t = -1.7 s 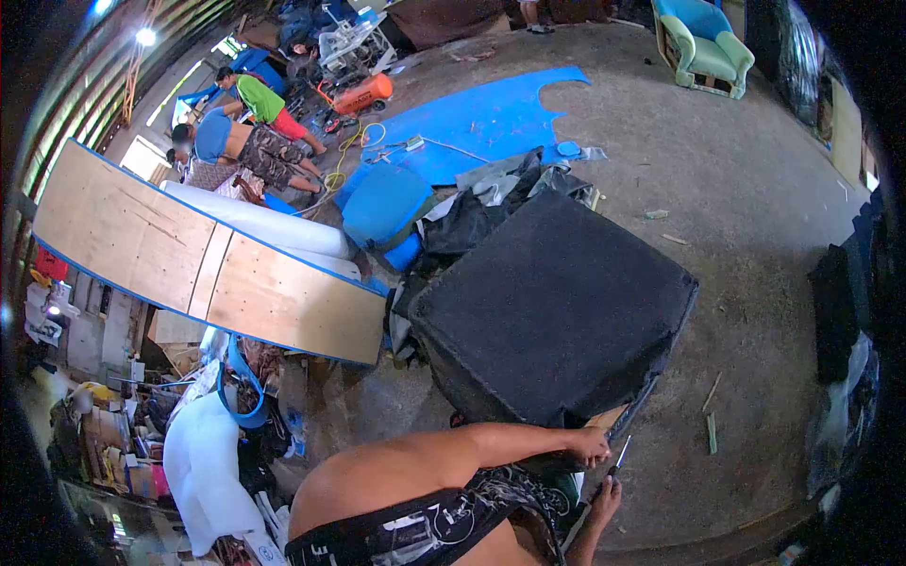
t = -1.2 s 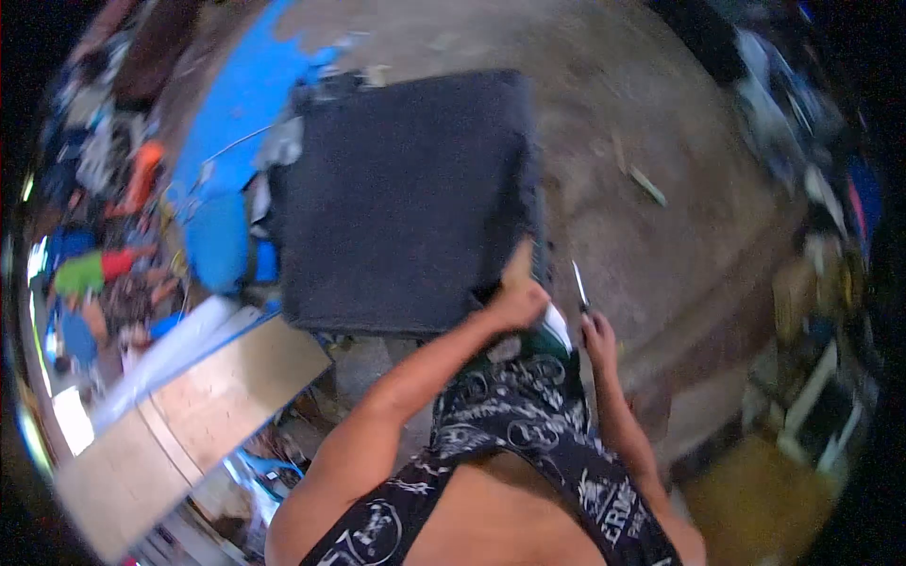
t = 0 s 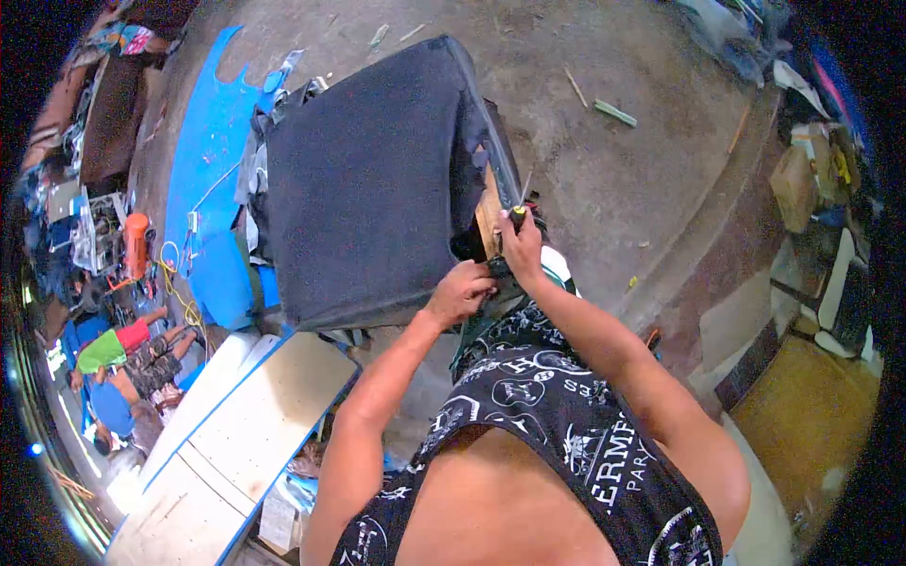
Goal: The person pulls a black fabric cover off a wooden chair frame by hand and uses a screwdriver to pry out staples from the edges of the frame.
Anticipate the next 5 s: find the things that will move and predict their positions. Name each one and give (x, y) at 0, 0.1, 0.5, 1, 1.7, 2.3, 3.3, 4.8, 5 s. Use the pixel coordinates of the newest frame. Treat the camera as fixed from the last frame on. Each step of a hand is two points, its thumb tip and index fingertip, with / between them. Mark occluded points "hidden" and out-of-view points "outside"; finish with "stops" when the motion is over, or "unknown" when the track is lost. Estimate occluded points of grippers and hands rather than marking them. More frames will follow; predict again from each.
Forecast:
yellow and black screwdriver: (521, 207) (524, 205) (523, 205) (519, 199) (510, 201) (516, 202) (515, 197) (511, 201) (502, 206)
black fabric cover: (371, 191) (369, 196) (367, 194) (373, 192) (377, 184) (373, 183) (374, 187) (376, 172) (374, 176)
left hand: (487, 291)/(492, 283) (493, 291)/(494, 285) (445, 282)/(457, 289) (480, 289)/(482, 262) (486, 296)/(472, 302) (434, 268)/(431, 291) (435, 287)/(444, 274) (426, 295)/(425, 274) (432, 294)/(427, 283)

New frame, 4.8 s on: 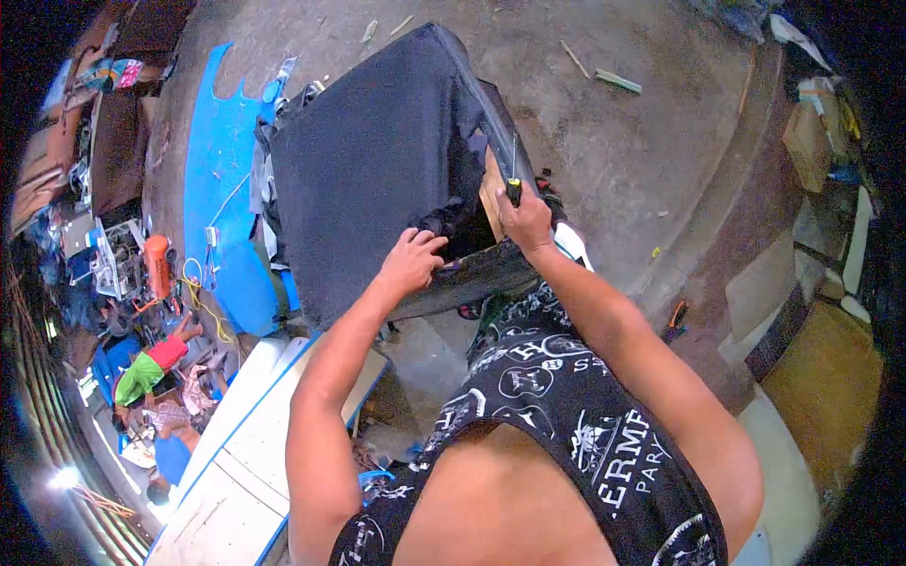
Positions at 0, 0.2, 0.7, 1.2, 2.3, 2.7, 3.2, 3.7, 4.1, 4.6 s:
yellow and black screwdriver: (512, 180) (503, 186) (511, 280) (491, 292) (473, 249) (464, 189) (507, 227) (509, 198) (482, 209) (474, 206)
black fabric cover: (375, 167) (373, 172) (373, 182) (368, 196) (363, 200) (357, 202) (364, 188) (369, 174) (362, 184) (359, 197)
wooden chair frame: (405, 181) (403, 186) (403, 198) (404, 213) (400, 217) (391, 216) (390, 206) (400, 192) (391, 199) (387, 216)
left hand: (438, 283)/(435, 262) (444, 281)/(438, 271) (439, 258)/(442, 250) (446, 249)/(446, 244) (438, 255)/(443, 245) (437, 262)/(441, 253) (468, 279)/(464, 267) (435, 269)/(431, 275) (451, 277)/(431, 241) (451, 277)/(448, 259)
right hand: (499, 190)/(514, 188) (501, 199)/(514, 191) (522, 296)/(517, 271) (500, 309)/(491, 284) (463, 243)/(465, 245) (432, 200)/(449, 198) (485, 250)/(497, 229) (486, 210)/(499, 196) (461, 220)/(472, 208) (460, 220)/(467, 208)

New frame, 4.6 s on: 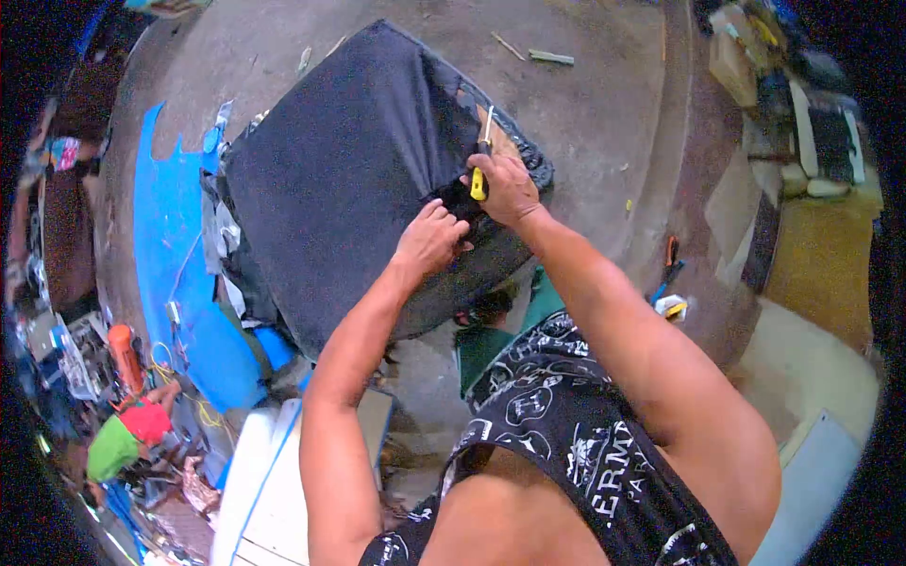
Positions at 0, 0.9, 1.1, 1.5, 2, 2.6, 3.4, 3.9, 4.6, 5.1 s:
yellow and black screwdriver: (481, 160) (487, 161) (491, 161) (488, 163) (485, 165) (435, 207) (437, 210) (436, 207) (391, 258) (374, 270)
black fabric cover: (347, 181) (374, 147) (365, 140) (360, 154) (341, 171) (326, 188) (312, 191) (315, 174) (298, 187) (282, 187)
wooden chair frame: (385, 192) (434, 190) (435, 187) (421, 190) (421, 196) (401, 207) (379, 232) (406, 234) (365, 246) (333, 230)
left hand: (470, 247)/(461, 229) (433, 282)/(406, 274) (394, 295)/(376, 292) (379, 269)/(374, 236) (410, 303)/(389, 288) (404, 297)/(386, 293) (376, 332)/(367, 298) (297, 350)/(297, 336) (314, 342)/(316, 329) (306, 345)/(310, 329)
right hand: (468, 179)/(475, 163) (472, 179)/(479, 164) (477, 174)/(483, 158) (469, 182)/(477, 167) (469, 183)/(476, 166) (409, 218)/(425, 206) (418, 212)/(434, 203) (421, 223)/(429, 204) (365, 258)/(384, 250) (355, 267)/(368, 265)

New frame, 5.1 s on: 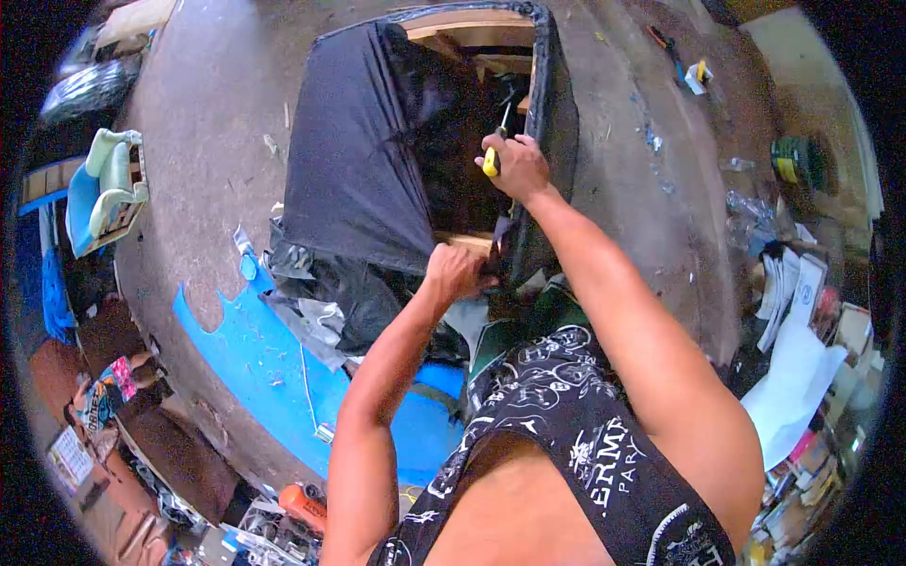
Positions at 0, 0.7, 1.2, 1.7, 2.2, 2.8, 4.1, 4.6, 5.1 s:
yellow and black screwdriver: (497, 146) (496, 146) (494, 147) (495, 147) (491, 150) (485, 151) (484, 151) (483, 150) (476, 151)
black fabric cover: (361, 153) (351, 135) (367, 145) (367, 146) (364, 146) (358, 146) (358, 156) (347, 158) (336, 173)
wooden chair frame: (436, 144) (447, 134) (436, 141) (437, 139) (434, 143) (429, 145) (422, 150) (413, 146) (406, 153)
left hand: (490, 275)/(480, 261) (435, 288)/(426, 288) (483, 276)/(479, 262) (481, 296)/(472, 294) (475, 276)/(466, 282) (464, 285)/(448, 258) (353, 289)/(359, 283) (417, 283)/(404, 281) (381, 263)/(393, 269)
right hand: (480, 159)/(489, 145) (481, 157)/(487, 143) (482, 160)/(486, 145) (488, 162)/(485, 144) (479, 161)/(484, 147) (477, 165)/(476, 148) (471, 160)/(477, 146) (473, 164)/(473, 149) (464, 164)/(469, 149)

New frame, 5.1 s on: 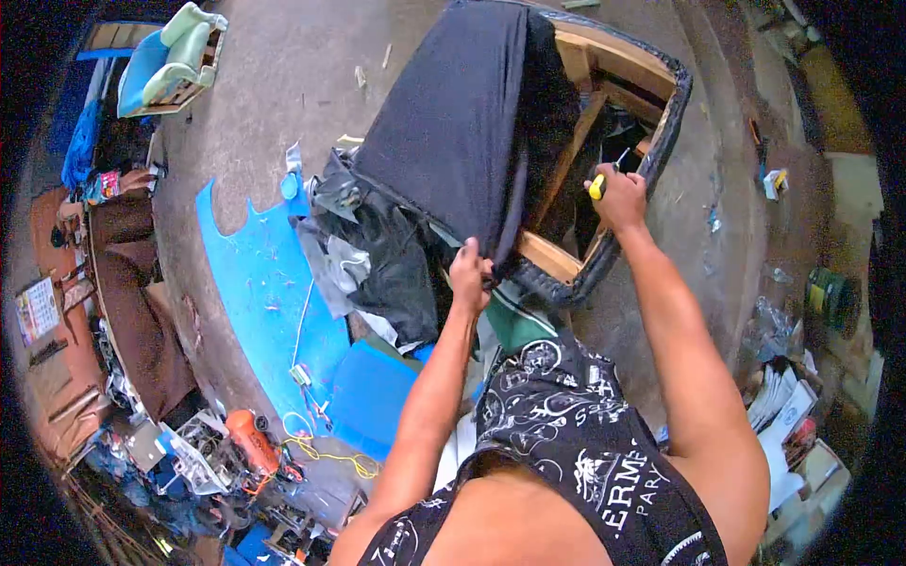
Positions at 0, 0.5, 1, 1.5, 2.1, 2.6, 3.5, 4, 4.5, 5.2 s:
yellow and black screwdriver: (606, 175) (616, 183) (666, 202) (664, 197) (664, 277) (661, 277) (652, 277) (528, 204) stops
black fabric cover: (460, 130) (459, 130) (504, 112) (496, 115) (532, 127) (516, 127) (476, 93) (467, 100) (415, 106) (457, 85)
wooden chair frame: (538, 144) (542, 143) (585, 147) (596, 153) (627, 186) (601, 169) (560, 157) (548, 147) (511, 137) (531, 146)
left hand: (471, 241)/(479, 251) (514, 272)/(510, 261) (536, 300)/(531, 297) (447, 239)/(443, 235) (517, 264)/(549, 270) (540, 280)/(539, 284) (431, 189)/(457, 189) (452, 239)/(465, 236) (297, 77)/(309, 84) (440, 208)/(466, 188)
right hand: (590, 182)/(599, 170) (600, 188)/(609, 175) (651, 207)/(659, 197) (646, 201)/(657, 193) (662, 260)/(676, 273) (662, 256)/(672, 272) (647, 250)/(661, 267) (520, 191)/(536, 195) stops

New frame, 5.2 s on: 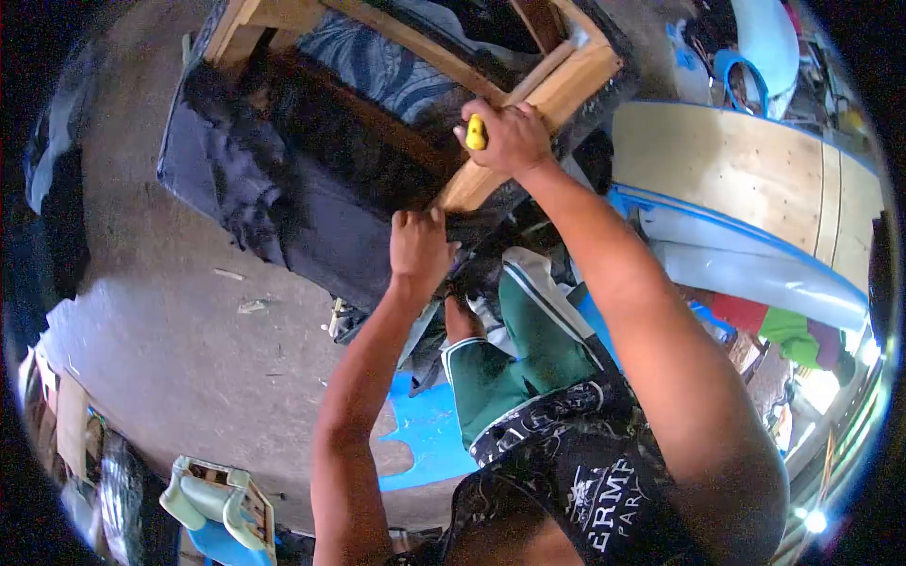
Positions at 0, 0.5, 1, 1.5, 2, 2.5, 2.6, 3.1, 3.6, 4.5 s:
black fabric cover: (283, 205) (289, 205) (272, 272) (264, 232) (248, 229) (261, 220) (265, 219) (250, 231) (255, 229) (248, 248)
wooden chair frame: (389, 106) (396, 113) (395, 148) (393, 145) (392, 100) (384, 82) (376, 86) (338, 130) (357, 102) (340, 118)
left hand: (460, 240)/(434, 202) (491, 232)/(471, 240) (367, 336)/(369, 333) (397, 326)/(380, 302) (400, 319)/(390, 318) (177, 100)/(163, 94) (187, 90)/(174, 80) (136, 180)/(155, 189) (184, 119)/(168, 129) (144, 210)/(150, 218)

